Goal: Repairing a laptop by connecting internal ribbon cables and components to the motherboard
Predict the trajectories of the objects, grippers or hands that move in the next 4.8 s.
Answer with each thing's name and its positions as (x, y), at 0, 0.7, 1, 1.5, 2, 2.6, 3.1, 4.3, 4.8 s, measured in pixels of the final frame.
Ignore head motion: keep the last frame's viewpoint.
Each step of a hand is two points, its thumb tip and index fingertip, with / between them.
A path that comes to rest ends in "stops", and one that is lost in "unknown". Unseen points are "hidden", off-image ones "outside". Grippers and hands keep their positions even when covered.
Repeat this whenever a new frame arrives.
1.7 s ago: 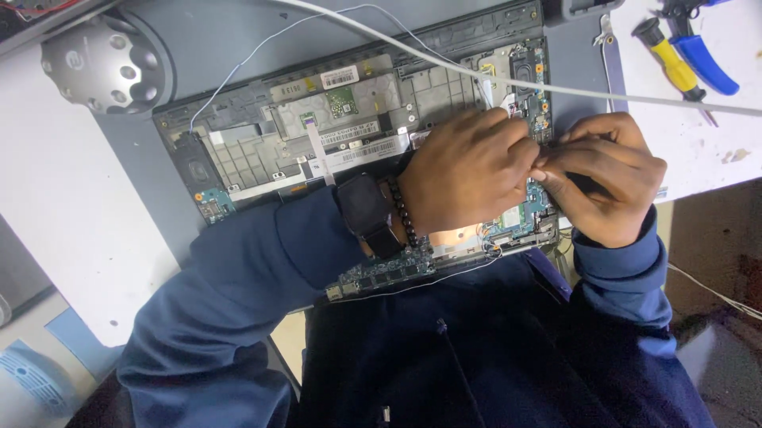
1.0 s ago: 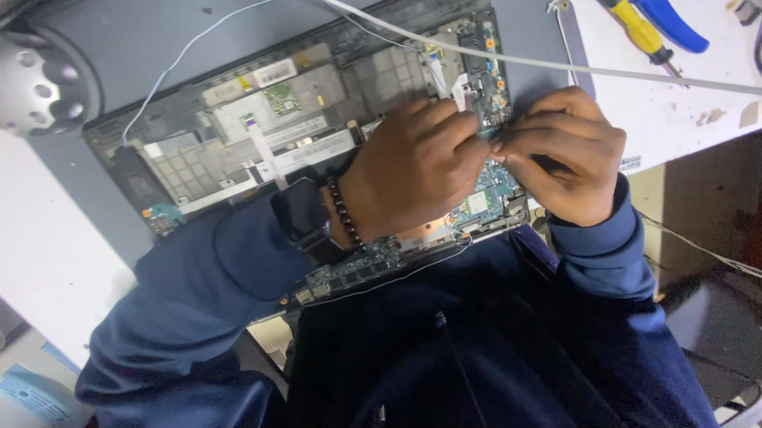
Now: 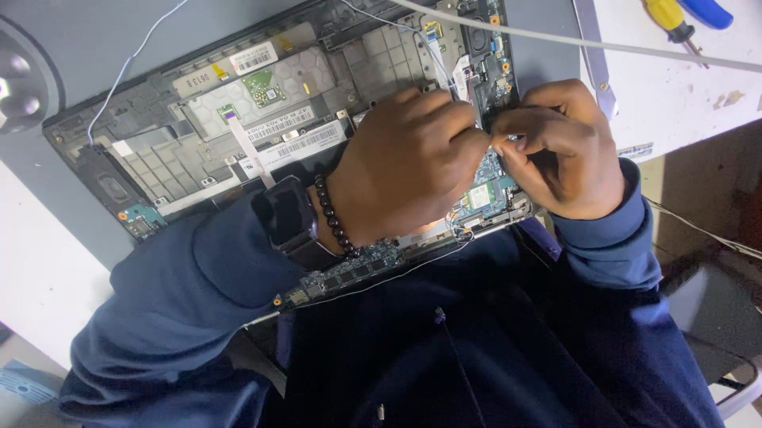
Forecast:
short white ribbon cable: (462, 78) (461, 78) (459, 79) (460, 77) (462, 70) (464, 75) (466, 70) (468, 61) (466, 60)
left hand: (482, 135)/(460, 158) (489, 139)/(466, 149) (488, 139)/(468, 150) (489, 140)/(469, 141) (497, 138)/(471, 132) (492, 139)/(487, 144) (445, 149)/(482, 142) (503, 116)/(489, 143) (491, 110)/(474, 146)
right hand: (501, 142)/(533, 151) (500, 147)/(524, 152) (504, 145)/(525, 148) (503, 143)/(523, 145) (500, 143)/(528, 147) (522, 131)/(582, 132) (526, 126)/(589, 124) (533, 121)/(606, 123) (536, 120)/(607, 122)

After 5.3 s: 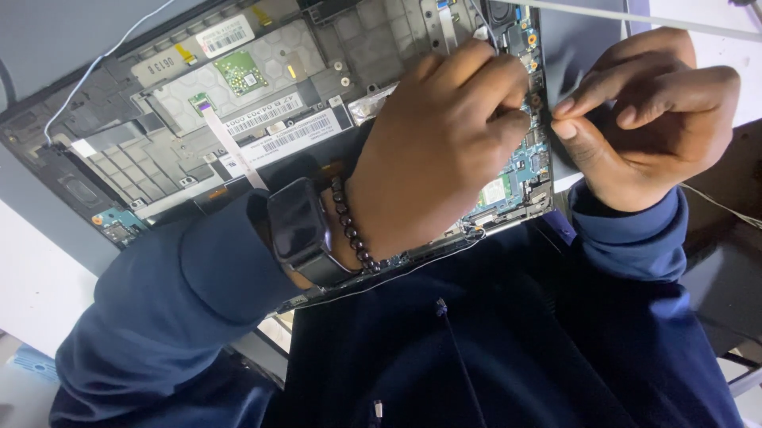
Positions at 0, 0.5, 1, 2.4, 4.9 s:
short white ribbon cable: (480, 43) (479, 51) (477, 58) (472, 60) hidden
left hand: (508, 115)/(491, 140) (496, 109)/(494, 126) (490, 118)/(493, 137) (479, 125)/(481, 138) (480, 113)/(490, 117)
right hand: (556, 105)/(644, 115) (525, 121)/(538, 116) (526, 132)/(522, 122) (522, 134)/(515, 128) unknown

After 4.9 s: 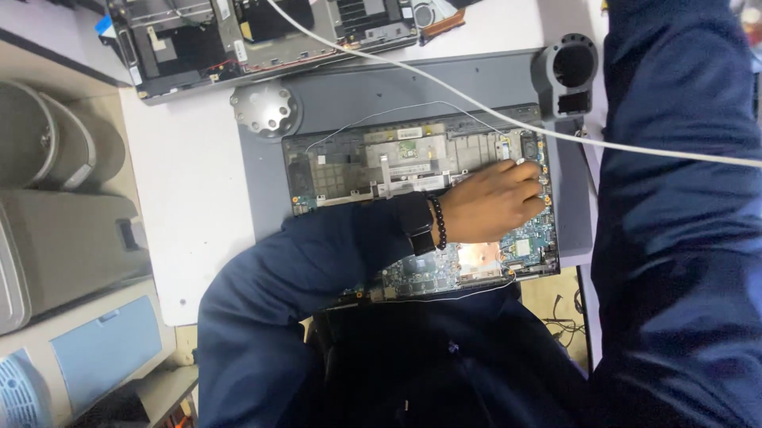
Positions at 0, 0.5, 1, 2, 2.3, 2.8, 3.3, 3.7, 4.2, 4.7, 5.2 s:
left hand: (518, 207)/(526, 206) (519, 212)/(530, 206) (518, 202)/(538, 203) (534, 208)/(530, 206) (536, 201)/(534, 206) (533, 205)/(533, 204) (534, 209)/(528, 197) (518, 206)/(517, 202) (527, 192)/(527, 194) (543, 193)/(541, 192) (554, 207)/(552, 197)

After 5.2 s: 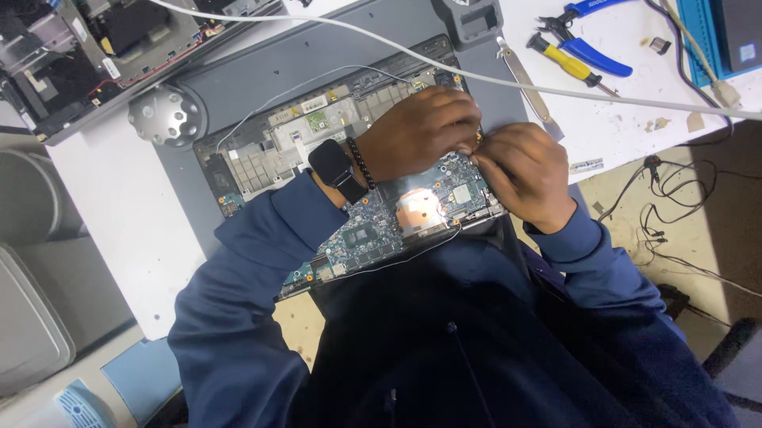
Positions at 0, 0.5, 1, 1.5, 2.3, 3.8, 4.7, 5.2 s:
short white ribbon cable: hidden hidden hidden hidden hidden (435, 131) (435, 109) (434, 109)
left hand: (477, 146)/(476, 134) (480, 152)/(466, 142) (471, 136)/(470, 139) (470, 134)/(462, 146) (467, 136)/(463, 143) (449, 148)/(443, 148) (444, 158)/(448, 156) (446, 156)/(450, 159)
right hand: (477, 159)/(477, 153) (477, 147)/(481, 150) (473, 153)/(481, 151) (502, 132)/(514, 138) (507, 132)/(520, 135) (464, 157)/(466, 151) stops

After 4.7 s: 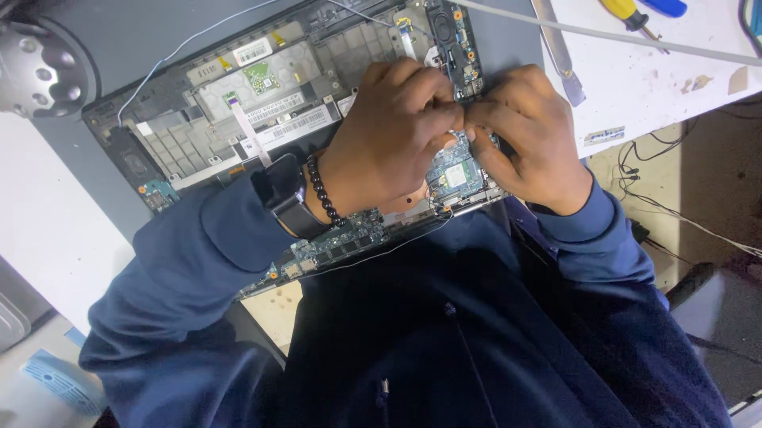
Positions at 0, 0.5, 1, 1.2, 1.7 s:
short white ribbon cable: (433, 59) (431, 60) (429, 61) (434, 64) (439, 100)
left hand: (442, 128)/(448, 127) (445, 127)/(450, 130) (428, 131)/(447, 134) (450, 142)/(456, 134) (358, 316)/(364, 267)
right hand: (474, 120)/(466, 121) (477, 132)/(468, 123) (474, 132)/(463, 121) (483, 124)/(488, 116) (479, 148)/(454, 106)

